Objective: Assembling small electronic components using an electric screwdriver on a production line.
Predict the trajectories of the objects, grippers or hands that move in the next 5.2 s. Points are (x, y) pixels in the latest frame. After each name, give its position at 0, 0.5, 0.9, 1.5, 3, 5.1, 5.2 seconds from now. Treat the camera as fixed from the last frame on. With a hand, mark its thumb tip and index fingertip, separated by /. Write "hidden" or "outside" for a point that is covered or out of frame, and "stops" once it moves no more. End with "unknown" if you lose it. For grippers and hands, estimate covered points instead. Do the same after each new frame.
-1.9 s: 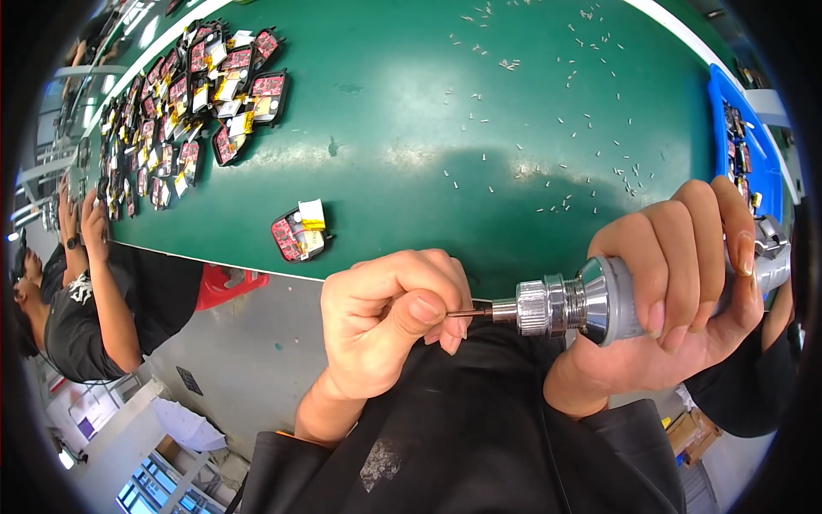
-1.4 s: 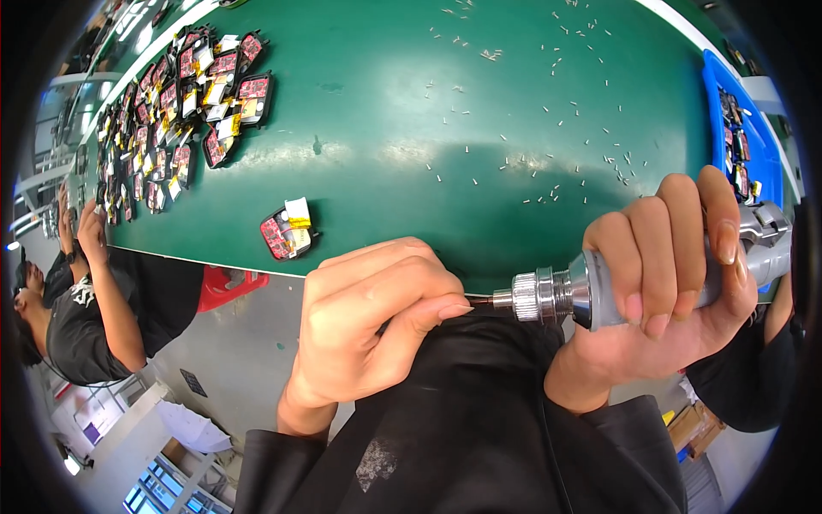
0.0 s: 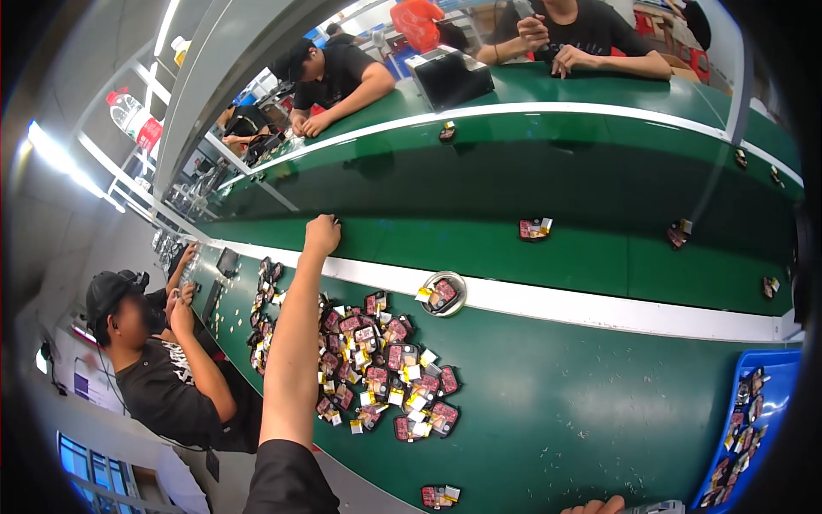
grey electric screwdriver: (649, 509) outside outside outside outside outside outside
black module with red circuit board: (335, 221) (453, 338) (511, 509) outside outside hidden hidden
left hand: (337, 224)/(334, 222) (426, 360)/(464, 334) outside/(509, 501) outside/(505, 513) outside/(500, 512) outside outside

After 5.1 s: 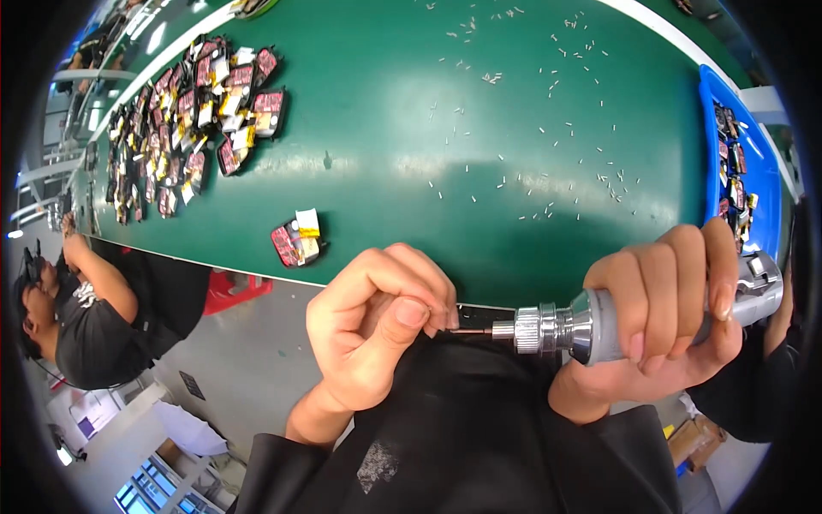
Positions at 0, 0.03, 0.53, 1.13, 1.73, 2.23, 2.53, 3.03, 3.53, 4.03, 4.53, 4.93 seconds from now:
grey electric screwdriver: (642, 319) (639, 321) (617, 320) (631, 305) (623, 263) (615, 234) (632, 254) (604, 271) (553, 316) (546, 328) (565, 327) (623, 265)
black module with red circuit board: hidden hidden hidden hidden outside (217, 1) outside (401, 208) (426, 223) (453, 247) (457, 254) (458, 260)
tiny silver screw: (430, 312) (429, 313) (433, 315) (479, 312) (430, 283) (422, 291) (416, 296) (408, 305) (372, 354) (407, 323) (443, 289) (472, 262)
left hand: (424, 305)/(425, 303) (417, 306)/(423, 308) (414, 308)/(441, 316) (470, 302)/(460, 306) (185, 43)/(192, 34) (224, 5)/(216, 10) outside (388, 249)/(388, 194) (406, 242)/(413, 206) (416, 283)/(435, 241) (431, 280)/(439, 249) (427, 274)/(439, 250)
right hand: (710, 314)/(705, 295) (715, 319)/(711, 297) (717, 328)/(717, 297) (717, 305)/(712, 283) (645, 244)/(628, 243) (599, 241)/(576, 228) (611, 259)/(590, 245) (611, 267)/(595, 254) (529, 327)/(524, 312) (480, 353)/(478, 326) (543, 355)/(533, 340) (740, 269)/(719, 232)

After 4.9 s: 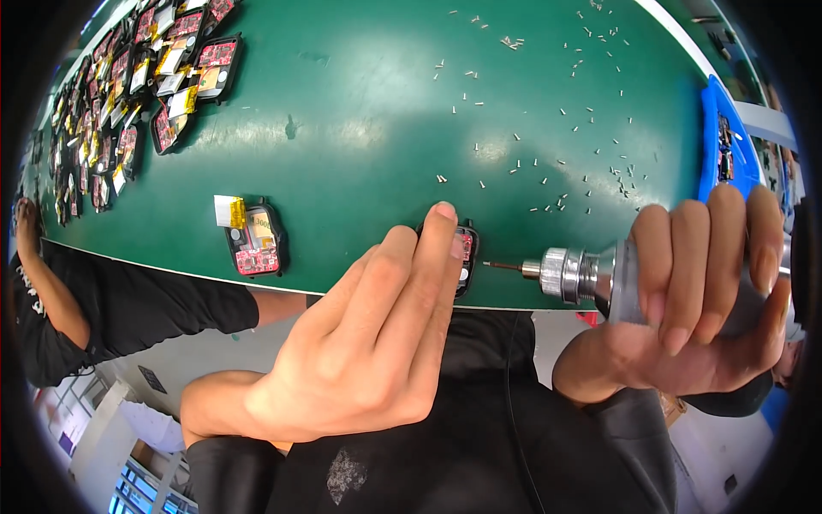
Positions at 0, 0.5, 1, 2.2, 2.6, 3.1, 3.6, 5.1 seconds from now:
grey electric screwdriver: (668, 283) (643, 262) (702, 314) (665, 273) (665, 280) (659, 334) (650, 334) (659, 254)
tiny silver screw: (487, 263) (477, 248) hidden hidden hidden hidden hidden hidden
left hand: (412, 268)/(433, 242) (417, 267)/(441, 242) (417, 286)/(447, 241) outside (329, 51)/(341, 38) (427, 339)/(444, 335) (431, 333)/(448, 337) unknown
right hand: (778, 311)/(762, 270) (761, 290)/(730, 274) (753, 396)/(703, 319) (650, 276)/(636, 271) (651, 286)/(639, 280) (749, 339)/(743, 310) (744, 347)/(741, 313) (652, 266)/(626, 249)

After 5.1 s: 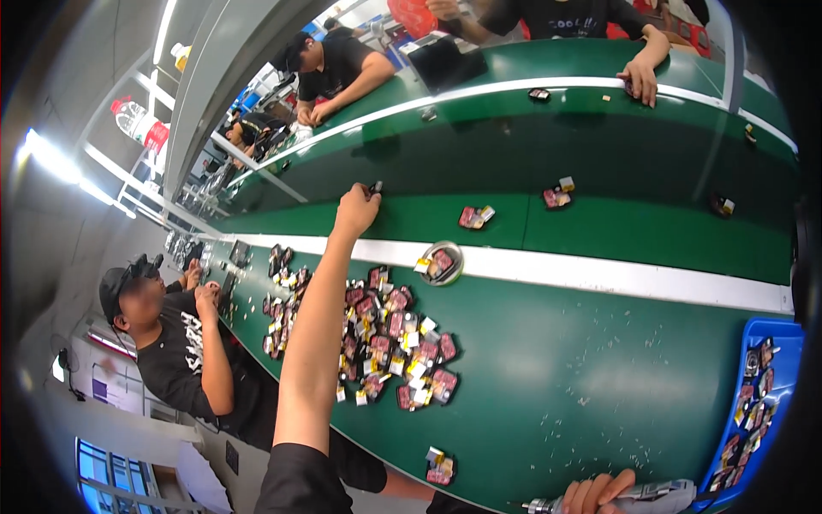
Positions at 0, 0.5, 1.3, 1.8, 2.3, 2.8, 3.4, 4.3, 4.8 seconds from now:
grey electric screwdriver: (623, 500) (655, 489) outside outside outside (565, 511) outside outside (627, 512)
black module with red circuit board: (372, 190) (362, 189) (514, 483) (518, 487) (516, 495) (518, 493) (521, 491) hidden hidden
tiny silver screw: hidden hidden outside outside (514, 506) (508, 492) hidden hidden hidden
left hand: (377, 198)/(363, 194) (363, 198)/(364, 184) (485, 491)/(513, 473) (498, 489)/(509, 480) (479, 499)/(502, 486) (483, 493)/(502, 483) (481, 507)/(505, 490) (530, 382)/(542, 370) (540, 390)/(551, 378)
right hand: (610, 507)/(606, 498) (610, 510)/(604, 501) outside outside outside outside/(590, 513) outside outside outside

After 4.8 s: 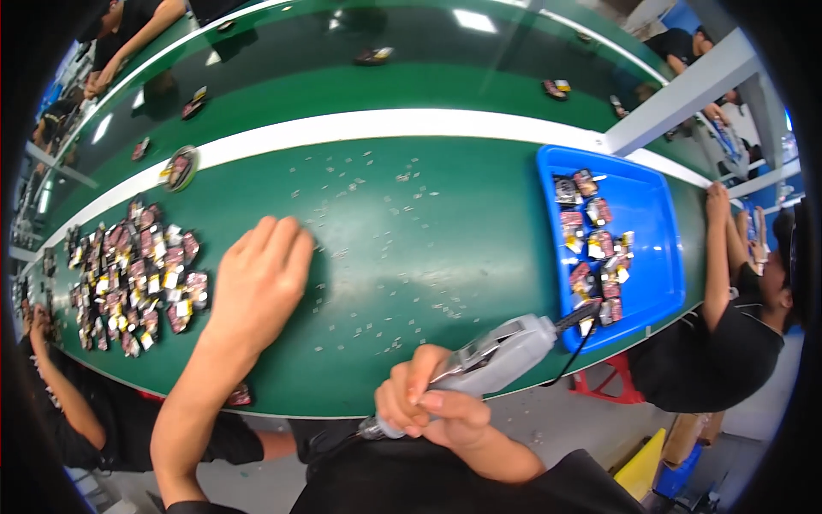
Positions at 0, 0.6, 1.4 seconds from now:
grey electric screwdriver: (469, 373) (505, 361) (539, 360)
left hand: (293, 263)/(297, 244) (294, 384)/(294, 372) (321, 396)/(324, 394)
right hand: (430, 399)/(418, 397) (444, 376)/(434, 377) (486, 368)/(471, 362)

